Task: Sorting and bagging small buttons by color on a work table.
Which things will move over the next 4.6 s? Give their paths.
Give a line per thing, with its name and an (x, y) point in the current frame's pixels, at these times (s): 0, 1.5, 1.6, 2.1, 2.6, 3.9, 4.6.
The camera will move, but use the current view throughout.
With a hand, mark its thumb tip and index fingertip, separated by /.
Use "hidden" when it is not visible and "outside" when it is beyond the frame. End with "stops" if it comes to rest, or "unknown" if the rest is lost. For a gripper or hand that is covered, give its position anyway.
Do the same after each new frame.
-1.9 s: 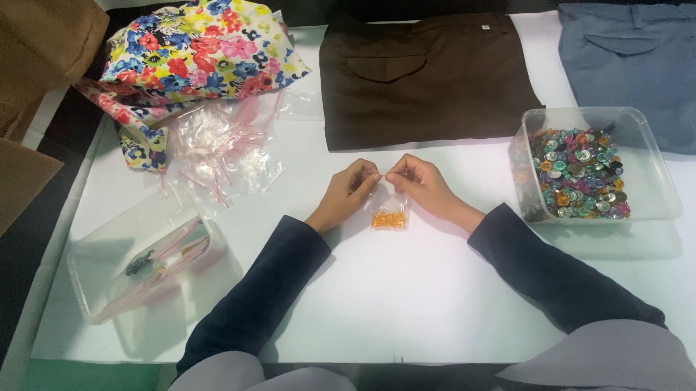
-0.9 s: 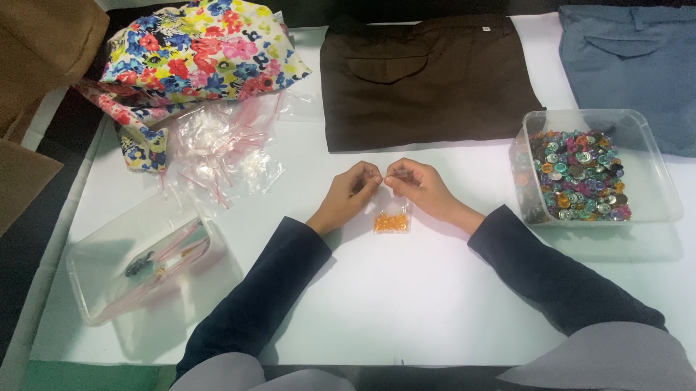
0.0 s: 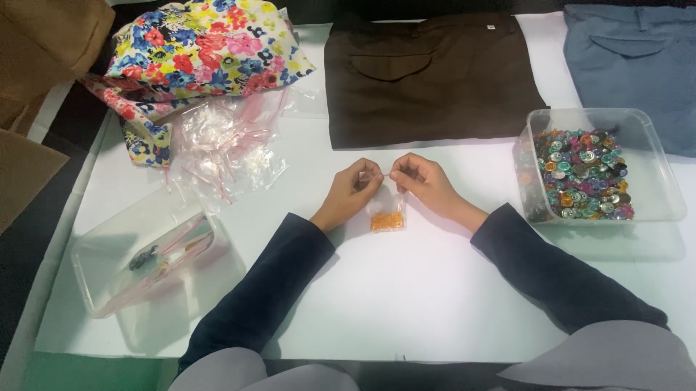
small zip bag of orange buttons: (387, 210) (183, 205) (191, 207) (230, 208) (265, 207) (304, 214) (300, 203)
clear plastic tub of filled zip bags: (154, 261) (154, 261) (154, 261) (250, 251) (296, 247) (304, 244) (302, 244)
left hand: (383, 175)/(381, 175) (111, 169)/(138, 175) (160, 190)/(154, 199) (243, 200)/(245, 196) (288, 194)/(286, 186) (317, 214)/(317, 202) (309, 208)/(308, 189)
right hand: (393, 175)/(390, 176) (192, 170)/(186, 167) (199, 175)/(196, 172) (237, 167)/(232, 164) (298, 183)/(287, 182) (327, 196)/(317, 193) (320, 182)/(309, 177)

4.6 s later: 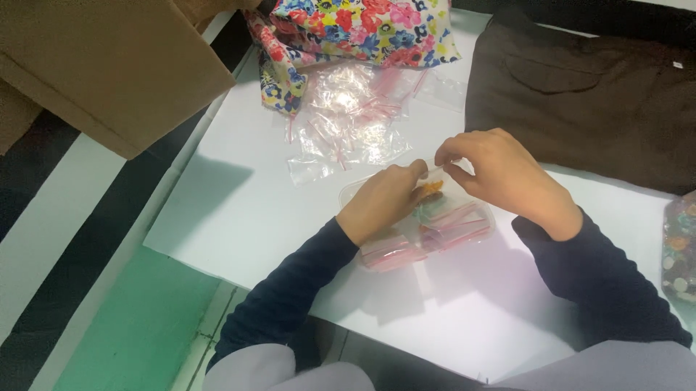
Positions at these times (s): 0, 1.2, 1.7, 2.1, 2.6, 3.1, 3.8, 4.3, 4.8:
small zip bag of orange buttons: (431, 185) (311, 169) stops
clear plastic tub of filled zip bags: (419, 226) (411, 221) (329, 217) (313, 213) (307, 204) stops
left hand: (420, 192)/(423, 172) (354, 186)/(352, 190) (267, 204)/(264, 209) (255, 203)/(254, 209) (429, 237)/(434, 222) (459, 223)/(457, 197) outside (659, 265)/outside (668, 246)/(666, 240)
right hand: (450, 170)/(439, 161) (459, 192)/(473, 209) (393, 164)/(379, 150) (378, 173)/(365, 149) (403, 198)/(404, 162) (492, 228)/(494, 201) outside (682, 288)/outside outside

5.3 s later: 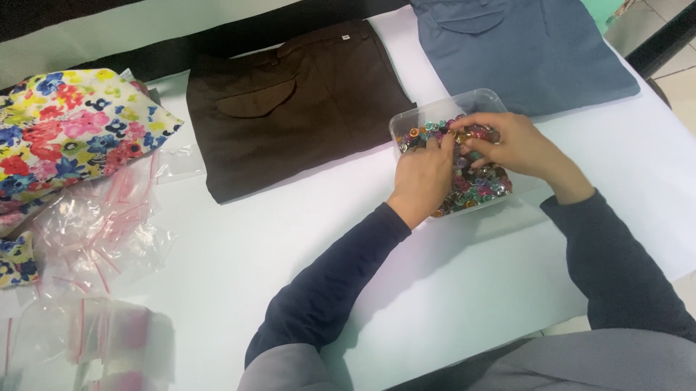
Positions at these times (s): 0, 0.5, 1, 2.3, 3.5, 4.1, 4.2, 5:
small translucent purple button: hidden hidden (460, 135) (353, 200) (340, 205) stops
left hand: (440, 164)/(441, 150) (433, 173)/(442, 166) (440, 163)/(449, 146) (342, 207)/(336, 200) (423, 175)/(418, 154) (458, 180)/(449, 144) (457, 178)/(446, 144) (447, 144)/(446, 133)
right hand: (472, 146)/(453, 128) (471, 168)/(470, 158) (472, 146)/(455, 135) (357, 204)/(355, 196) (414, 170)/(410, 150) (451, 199)/(441, 136) (450, 201)/(439, 138) (452, 152)/(441, 133)

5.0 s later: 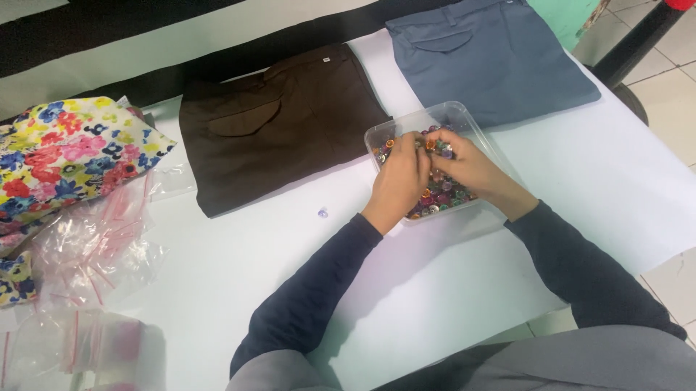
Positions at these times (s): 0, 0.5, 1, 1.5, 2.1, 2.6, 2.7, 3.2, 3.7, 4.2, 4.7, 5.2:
small translucent purple button: (323, 213) (323, 213) (323, 213) (323, 213) (319, 207) (316, 202) (317, 203) (315, 204) (319, 202) (313, 206) (308, 210) (308, 210)
small translucent purple button: hidden hidden (425, 142) (410, 137) (284, 197) (296, 209) (296, 209) (299, 210) (297, 210) (292, 214) (288, 218) (288, 218)
left hand: (421, 151)/(421, 140) (423, 162)/(426, 138) (424, 163)/(425, 145) (409, 146)/(405, 130) (289, 200)/(290, 192) (301, 206)/(304, 202) (301, 209)/(304, 203) (304, 212)/(302, 204) (304, 213)/(301, 204) (332, 162)/(328, 144) (397, 191)/(397, 169) (403, 180)/(398, 167)
right hand: (428, 158)/(417, 141) (430, 143)/(421, 140) (429, 150)/(421, 147) (414, 138)/(414, 134) (324, 204)/(315, 193) (321, 210)/(314, 201) (325, 207)/(317, 202) (320, 205)/(314, 204) (326, 206)/(315, 198) (351, 169)/(334, 146) (425, 208)/(415, 161) (422, 184)/(411, 156)

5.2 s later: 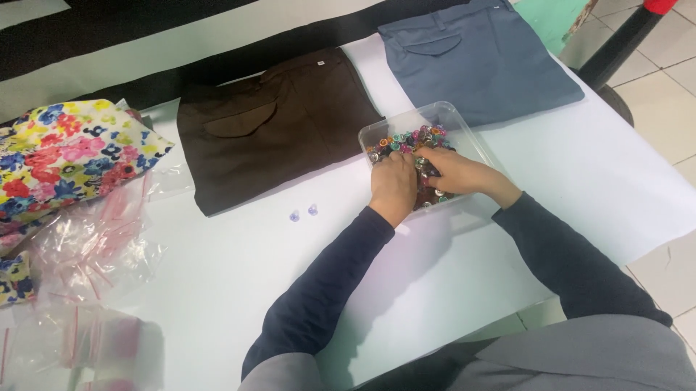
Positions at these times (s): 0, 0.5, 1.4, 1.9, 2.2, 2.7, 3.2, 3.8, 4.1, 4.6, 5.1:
small translucent purple button: (313, 210) (313, 210) (313, 210) (313, 210) (313, 210) (313, 210) (313, 210) (313, 210) (307, 206) (318, 196) (316, 194)
small translucent purple button: hidden hidden hidden hidden (433, 155) (414, 141) (334, 160) (267, 219) stops
left hand: (407, 179)/(402, 166) (415, 164)/(404, 132) (419, 165)/(423, 157) (429, 170)/(429, 159) (430, 169)/(432, 159) (410, 140)/(412, 139) (335, 163)/(334, 154) (268, 218)/(271, 212) (276, 216)/(279, 206) (279, 222)/(277, 208) (279, 222)/(276, 205)
right hand: (426, 182)/(414, 154) (423, 156)/(412, 139) (431, 144)/(422, 135) (434, 129)/(421, 131) (435, 124)/(423, 134) (423, 141)/(411, 129) (342, 164)/(338, 155) (304, 211)/(298, 200) (301, 210)/(296, 208) (322, 202)/(314, 195) (315, 199)/(308, 193)

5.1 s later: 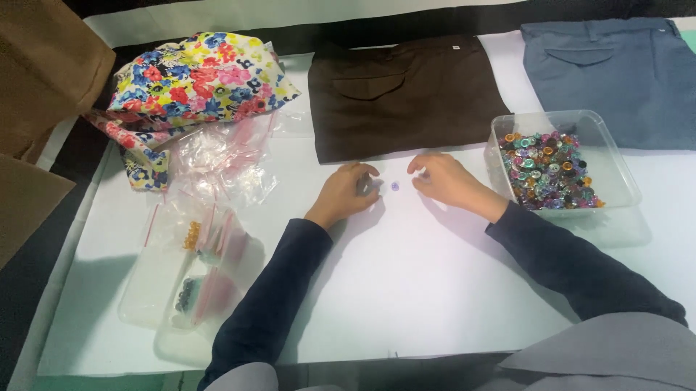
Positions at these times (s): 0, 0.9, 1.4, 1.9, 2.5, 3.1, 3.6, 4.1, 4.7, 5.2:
small translucent purple button: hidden hidden hidden hidden hidden (531, 142) (437, 151) (352, 183) (353, 185) (360, 186)
left hand: (376, 193)/(376, 177) (512, 197)/(516, 169) (510, 191)/(504, 170) (522, 184)/(532, 136) (535, 177)/(537, 166) (533, 140)/(531, 131) (437, 155)/(435, 142) (348, 189)/(353, 179) (351, 189)/(352, 180) (370, 192)/(367, 179)
right hand: (418, 181)/(411, 174) (531, 210)/(527, 161) (529, 189)/(520, 163) (544, 165)/(531, 151) (560, 161)/(539, 144) (553, 161)/(550, 130) (446, 163)/(444, 140) (374, 190)/(369, 180) (374, 180)/(370, 173) (388, 189)/(382, 181)

